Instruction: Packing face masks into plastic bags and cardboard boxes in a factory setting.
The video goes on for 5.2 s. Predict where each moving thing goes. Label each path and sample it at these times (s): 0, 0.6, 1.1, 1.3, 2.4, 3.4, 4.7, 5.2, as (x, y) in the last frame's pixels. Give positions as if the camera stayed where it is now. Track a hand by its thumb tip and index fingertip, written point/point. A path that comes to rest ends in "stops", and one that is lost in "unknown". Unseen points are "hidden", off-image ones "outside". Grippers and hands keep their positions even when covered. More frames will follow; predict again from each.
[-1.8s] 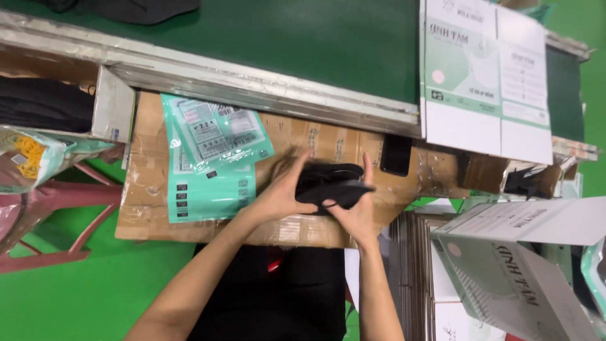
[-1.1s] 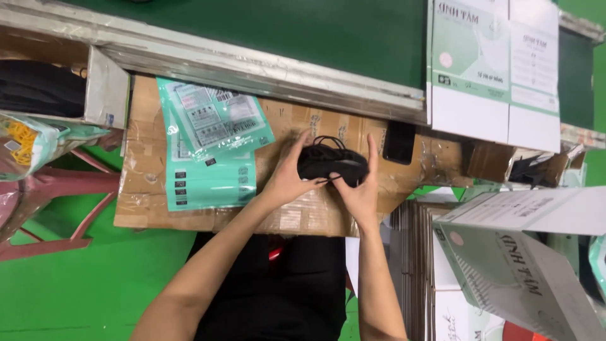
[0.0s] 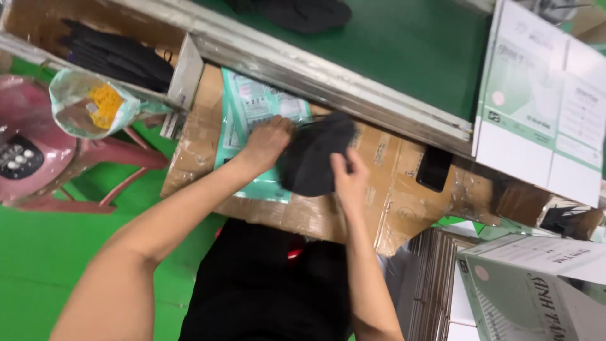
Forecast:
stack of black face masks: (317, 156) (319, 183) (340, 178) (356, 157) hidden hidden hidden hidden
teal plastic mask bag: (268, 106) (314, 135) (325, 135) (337, 153) (385, 247) (352, 176) stops
white printed cardboard box: (535, 289) (535, 289) (535, 289) (535, 289) (535, 289) outside outside outside
left hand: (281, 144)/(285, 137) (308, 179)/(313, 172) (322, 176)/(319, 169) (338, 191)/(336, 183) (391, 211)/(389, 211) outside outside (564, 329)/(598, 293)
right hand: (338, 157)/(342, 150) (329, 175)/(338, 168) (351, 185)/(366, 174) (350, 199)/(349, 200) (444, 235)/(443, 230) outside/(578, 311) (583, 335)/(570, 320) (580, 317)/(565, 313)

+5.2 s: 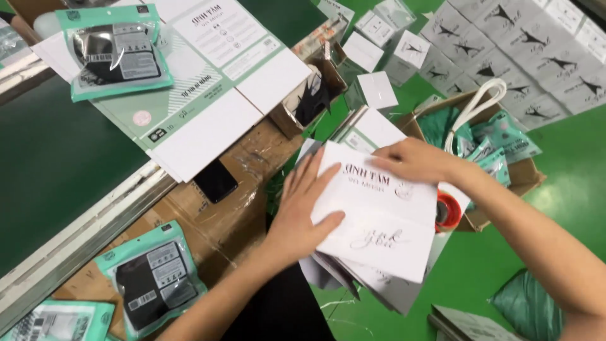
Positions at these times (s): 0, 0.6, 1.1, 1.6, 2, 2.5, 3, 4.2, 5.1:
white printed cardboard box: (374, 210) (365, 193) (371, 196) (371, 199) (368, 205) (331, 201) (331, 201) (344, 184) outside
red tape dispenser: (447, 211) (447, 211) (431, 194) (483, 188) (445, 213) (435, 201) (413, 196) (463, 262) (430, 242)
black mask fabric scrap: hidden (365, 54) (354, 208) (354, 208) (354, 208) (354, 208) (354, 208) (342, 189) hidden
white printed cardboard box: hidden hidden (382, 136) (382, 136) (382, 136) (382, 136) (382, 136) (382, 136) (372, 215)
left hand: (340, 217)/(331, 160) (333, 206)/(328, 157) (340, 201)/(336, 156) (340, 204)/(340, 163) (357, 205)/(336, 151) (306, 153)/(305, 166) (299, 182)/(249, 125) (334, 198)/(316, 156) (372, 173)/(366, 161)
right hand: (370, 156)/(372, 153) (369, 82)/(367, 96) (434, 196)/(443, 192) (536, 189)/(507, 190) (489, 219)/(464, 205) (462, 199)/(455, 199) (440, 186)/(435, 182) (483, 262)/(483, 259) (464, 253)/(440, 239)

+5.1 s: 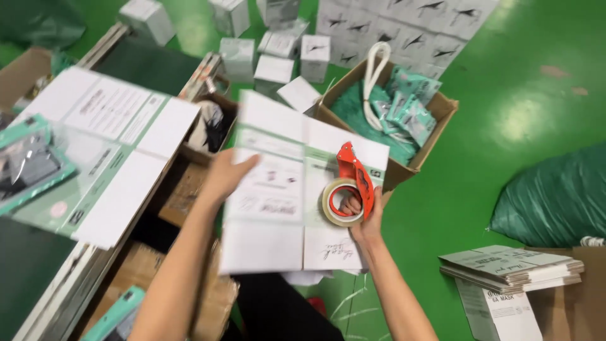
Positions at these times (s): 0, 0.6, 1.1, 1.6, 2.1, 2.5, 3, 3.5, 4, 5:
red tape dispenser: (348, 192) (340, 183) (329, 170) hidden hidden hidden hidden (377, 75) (356, 121) (324, 147)
white printed cardboard box: (298, 194) (320, 187) (294, 189) (302, 176) (304, 132) (312, 148) (301, 159) (299, 155) (299, 174) (299, 174)
left hand: (255, 160)/(251, 152) (305, 238)/(298, 194) (213, 103)/(206, 97) (206, 98)/(164, 82) (190, 145)/(185, 124) (245, 226)/(270, 215) (232, 193)/(221, 157) (227, 195)/(223, 164) (268, 133)/(285, 148) (221, 167)/(223, 177)
right hand: (379, 186)/(357, 185) (354, 224)/(338, 160) (335, 205)/(325, 174) (330, 184)/(314, 157) (389, 123)/(382, 98) (337, 135)/(344, 91) (357, 164)/(361, 144) (419, 44)/(377, 57) (389, 96)/(372, 94) (344, 129)/(345, 125)

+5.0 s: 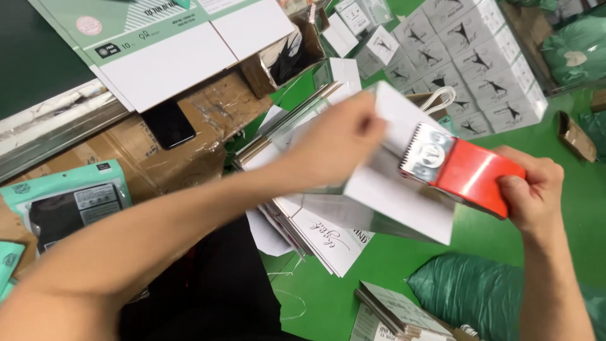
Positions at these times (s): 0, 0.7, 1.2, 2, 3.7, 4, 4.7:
red tape dispenser: (459, 172) (423, 148) (488, 199) (441, 207) hidden hidden (310, 310)
white printed cardboard box: (383, 170) (383, 170) (412, 181) (421, 186) (382, 149) (347, 163) (347, 163)
stack of black face masks: hidden hidden hidden hidden outside outside (159, 202)
left hand: (383, 127)/(371, 136) (322, 143)/(304, 102) (364, 186)/(400, 98) (473, 220)/(471, 197) (226, 176)/(234, 164) (37, 71)/outside (130, 255)/(64, 214)
right hand: (502, 174)/(486, 166) (456, 127)/(445, 124) (521, 209)/(509, 197) (411, 203)/(424, 188) (388, 208)/(395, 190) unknown

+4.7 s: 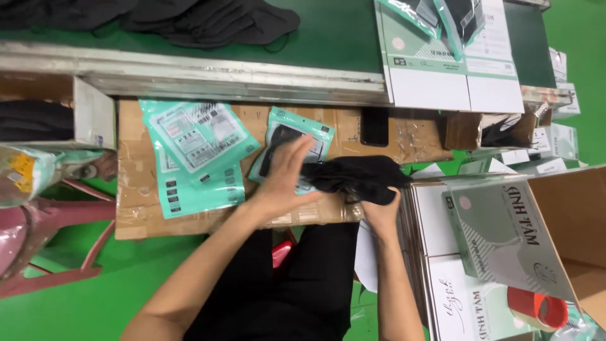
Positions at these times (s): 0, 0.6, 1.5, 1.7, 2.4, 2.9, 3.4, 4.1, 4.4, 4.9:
stack of black face masks: (358, 177) (339, 187) (277, 169) (243, 169) (244, 207) (285, 152) hidden hidden hidden hidden
teal plastic mask bag: (201, 134) (201, 134) (186, 137) (157, 148) (196, 166) (257, 156) (274, 200) (285, 199) (285, 208) (307, 195)
left hand: (321, 196)/(319, 145) (329, 219)/(321, 150) (231, 164)/(232, 159) (224, 172)/(225, 161) (218, 200)/(210, 181) (286, 206)/(282, 193) (291, 210)/(297, 187) (264, 185)/(272, 179) (269, 190)/(271, 186) (289, 170)/(286, 168)
right hand: (358, 187)/(361, 176) (330, 206)/(366, 160) (296, 158)/(296, 146) (259, 158)/(260, 152) (271, 191)/(281, 172) (295, 191)/(296, 185) (311, 212)/(317, 192) (343, 189)/(344, 181) (342, 188)/(341, 184) (373, 173)/(373, 171)

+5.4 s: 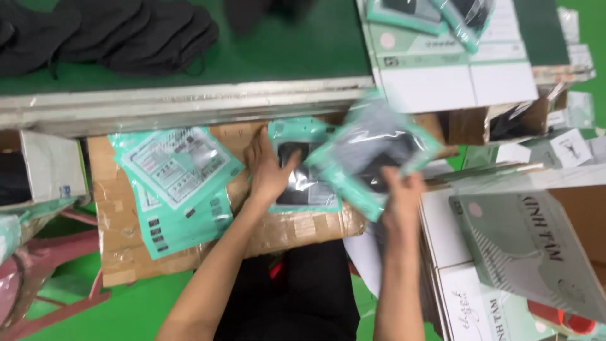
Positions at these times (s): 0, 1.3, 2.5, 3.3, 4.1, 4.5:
teal plastic mask bag: (374, 156) outside hidden hidden hidden hidden
stack of black face masks: (156, 36) hidden (281, 239) (254, 310) (292, 229) (255, 206)
black face mask: hidden hidden (247, 70) (276, 82) hidden hidden
teal plastic mask bag: (177, 163) (177, 163) (177, 163) (177, 163) (177, 163) (172, 182)
right hand: (387, 166)/(399, 154) outside (299, 236)/(313, 201) (290, 88)/(302, 63) (299, 236)/(311, 201) (278, 192)/(280, 175)

